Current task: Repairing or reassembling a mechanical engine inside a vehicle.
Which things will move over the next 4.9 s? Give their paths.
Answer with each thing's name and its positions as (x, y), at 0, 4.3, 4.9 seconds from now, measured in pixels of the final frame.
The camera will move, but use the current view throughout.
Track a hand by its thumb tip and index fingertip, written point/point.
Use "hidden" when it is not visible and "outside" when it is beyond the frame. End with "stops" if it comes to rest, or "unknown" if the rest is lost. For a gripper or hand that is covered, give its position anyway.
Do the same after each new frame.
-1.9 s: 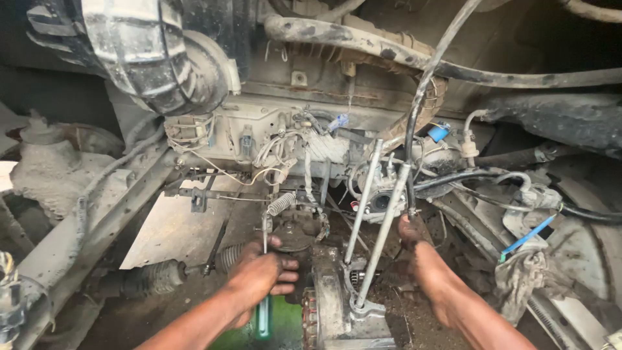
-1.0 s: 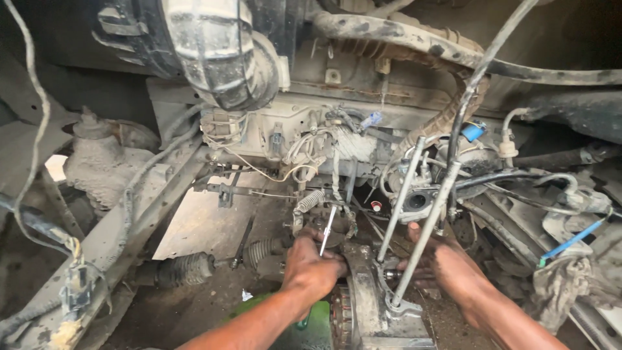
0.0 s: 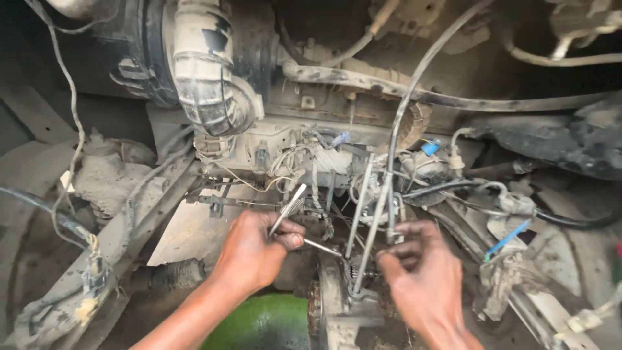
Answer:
green-handled screwdriver: (279, 220) (295, 253) (279, 299)
thin steel rod: (319, 247) (271, 233) hidden
left hand: (296, 239)/(296, 232) (311, 267)/(296, 258) (297, 301)/(298, 313)
right hand: (383, 252)/(401, 231) (605, 311)/(587, 283) (384, 246)/(379, 252)

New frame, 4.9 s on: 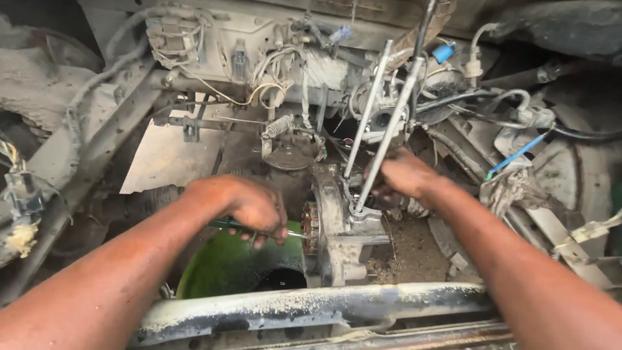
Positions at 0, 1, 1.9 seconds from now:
green-handled screwdriver: (255, 229) (270, 224) (278, 255)
left hand: (275, 231)/(277, 243) (300, 209)/(305, 218) (301, 249)/(308, 256)
right hand: (374, 171)/(368, 177) (404, 202)/(401, 207) (400, 229)/(395, 223)

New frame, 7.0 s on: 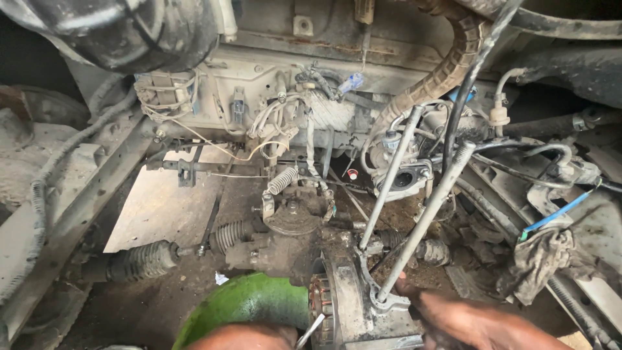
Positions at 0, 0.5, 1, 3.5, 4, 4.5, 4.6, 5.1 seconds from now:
green-handled screwdriver: hidden hidden hidden hidden hidden (296, 308) (342, 290) (522, 243)

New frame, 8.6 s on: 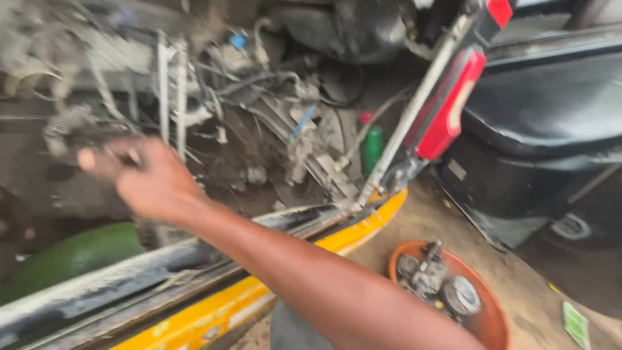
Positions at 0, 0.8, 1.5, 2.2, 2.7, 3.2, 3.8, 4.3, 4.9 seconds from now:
green-handled screwdriver: hidden hidden hidden hidden (169, 201) (172, 206) (149, 220) (150, 208) (152, 194)
right hand: (95, 166)/(112, 171) (152, 205)/(165, 184) (140, 207)/(155, 178) (154, 205)/(167, 208) (162, 176)/(152, 194) (169, 189)/(179, 200) (155, 254)/(174, 232) (120, 218)/(149, 184) (196, 234)/(220, 208)

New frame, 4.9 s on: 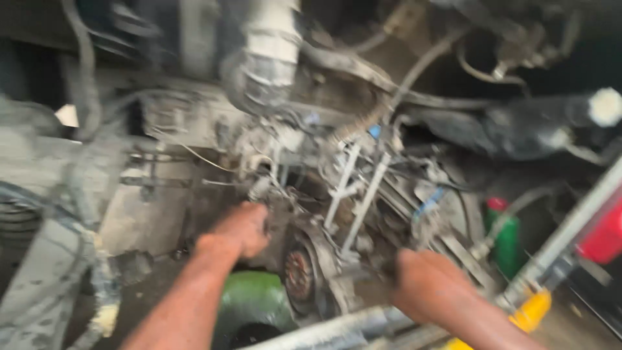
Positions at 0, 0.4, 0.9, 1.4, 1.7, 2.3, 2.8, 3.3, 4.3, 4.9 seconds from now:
green-handled screwdriver: (374, 245) (375, 238) (354, 156) hidden hidden hidden hidden hidden hidden hidden
left hand: (258, 232)/(258, 221) (253, 234)/(257, 226) (259, 233)/(255, 222) (257, 233)/(260, 229) (255, 236)/(256, 231) (254, 239)/(251, 227) (255, 239)/(251, 227) (258, 241)/(251, 227) (257, 240)/(251, 224) (253, 238)/(246, 225)
right hand: (390, 283)/(404, 263) (367, 250)/(378, 244) (345, 175)/(344, 153) (367, 146)/(356, 176) (373, 150)/(354, 168) (342, 165)/(347, 192) (345, 139)/(343, 172) (315, 157)/(322, 173) (304, 159)/(307, 167) (289, 149)/(294, 157)

